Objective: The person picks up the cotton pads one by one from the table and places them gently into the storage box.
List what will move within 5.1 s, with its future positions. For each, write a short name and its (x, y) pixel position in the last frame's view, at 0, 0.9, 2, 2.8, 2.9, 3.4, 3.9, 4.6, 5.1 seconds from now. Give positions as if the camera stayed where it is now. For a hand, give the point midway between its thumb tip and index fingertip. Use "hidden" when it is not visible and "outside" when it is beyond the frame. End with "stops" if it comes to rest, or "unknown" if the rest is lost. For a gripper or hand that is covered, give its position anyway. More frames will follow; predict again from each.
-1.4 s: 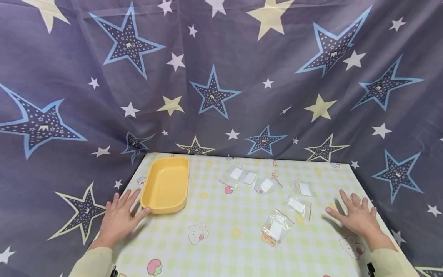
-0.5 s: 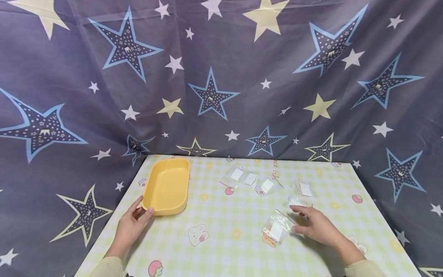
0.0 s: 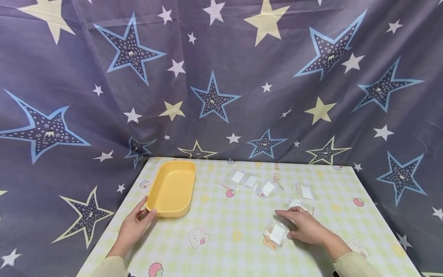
cotton pad in clear bag: (277, 232) (273, 225) (262, 217) (239, 206) (236, 205) (222, 199) (208, 196) (188, 195) (179, 196)
right hand: (274, 222) (271, 217) (262, 203) (239, 193) (237, 191) (223, 186) (211, 184) (193, 187) (183, 190)

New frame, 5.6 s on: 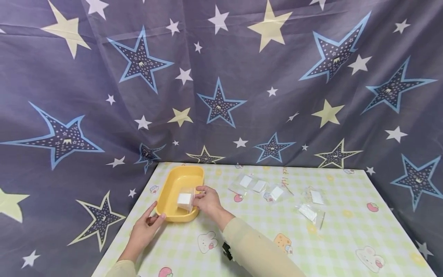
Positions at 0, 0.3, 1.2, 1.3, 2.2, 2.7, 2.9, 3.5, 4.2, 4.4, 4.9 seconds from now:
cotton pad in clear bag: (185, 199) (185, 199) (177, 208) stops
right hand: (189, 195) (188, 194) (184, 193) (184, 192) (226, 195) (305, 198) (318, 203) (306, 208) stops

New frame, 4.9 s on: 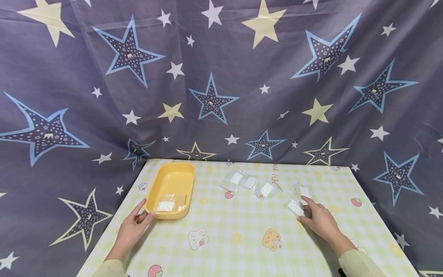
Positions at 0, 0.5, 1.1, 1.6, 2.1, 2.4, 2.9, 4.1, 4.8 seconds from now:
cotton pad in clear bag: (296, 208) (295, 208) (294, 208) (294, 201) (282, 192) (268, 188) (242, 184) (182, 185) (173, 203)
right hand: (293, 206) (292, 206) (291, 205) (291, 198) (279, 189) (267, 185) (241, 181) (181, 179) (170, 196)

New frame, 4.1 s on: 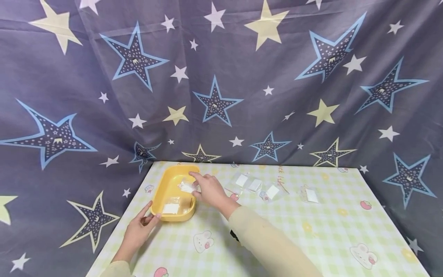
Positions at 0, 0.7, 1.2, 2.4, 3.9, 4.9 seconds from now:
cotton pad in clear bag: (187, 187) (179, 205) stops
right hand: (186, 182) (175, 198) (177, 197) (248, 183) (314, 186) (307, 189)

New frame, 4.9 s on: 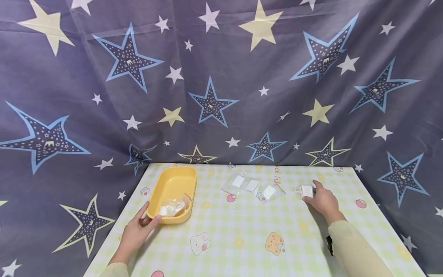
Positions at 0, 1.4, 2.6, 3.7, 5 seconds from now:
cotton pad in clear bag: (307, 191) (313, 190) (282, 182) (245, 184) (195, 189)
right hand: (303, 189) (312, 187) (282, 176) (244, 178) (197, 182)

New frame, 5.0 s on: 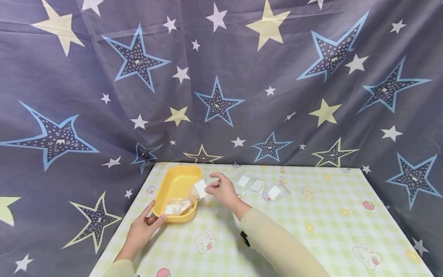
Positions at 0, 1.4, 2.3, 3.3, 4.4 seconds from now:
right hand: (202, 181) (196, 180) (205, 184) (254, 192) (277, 183)

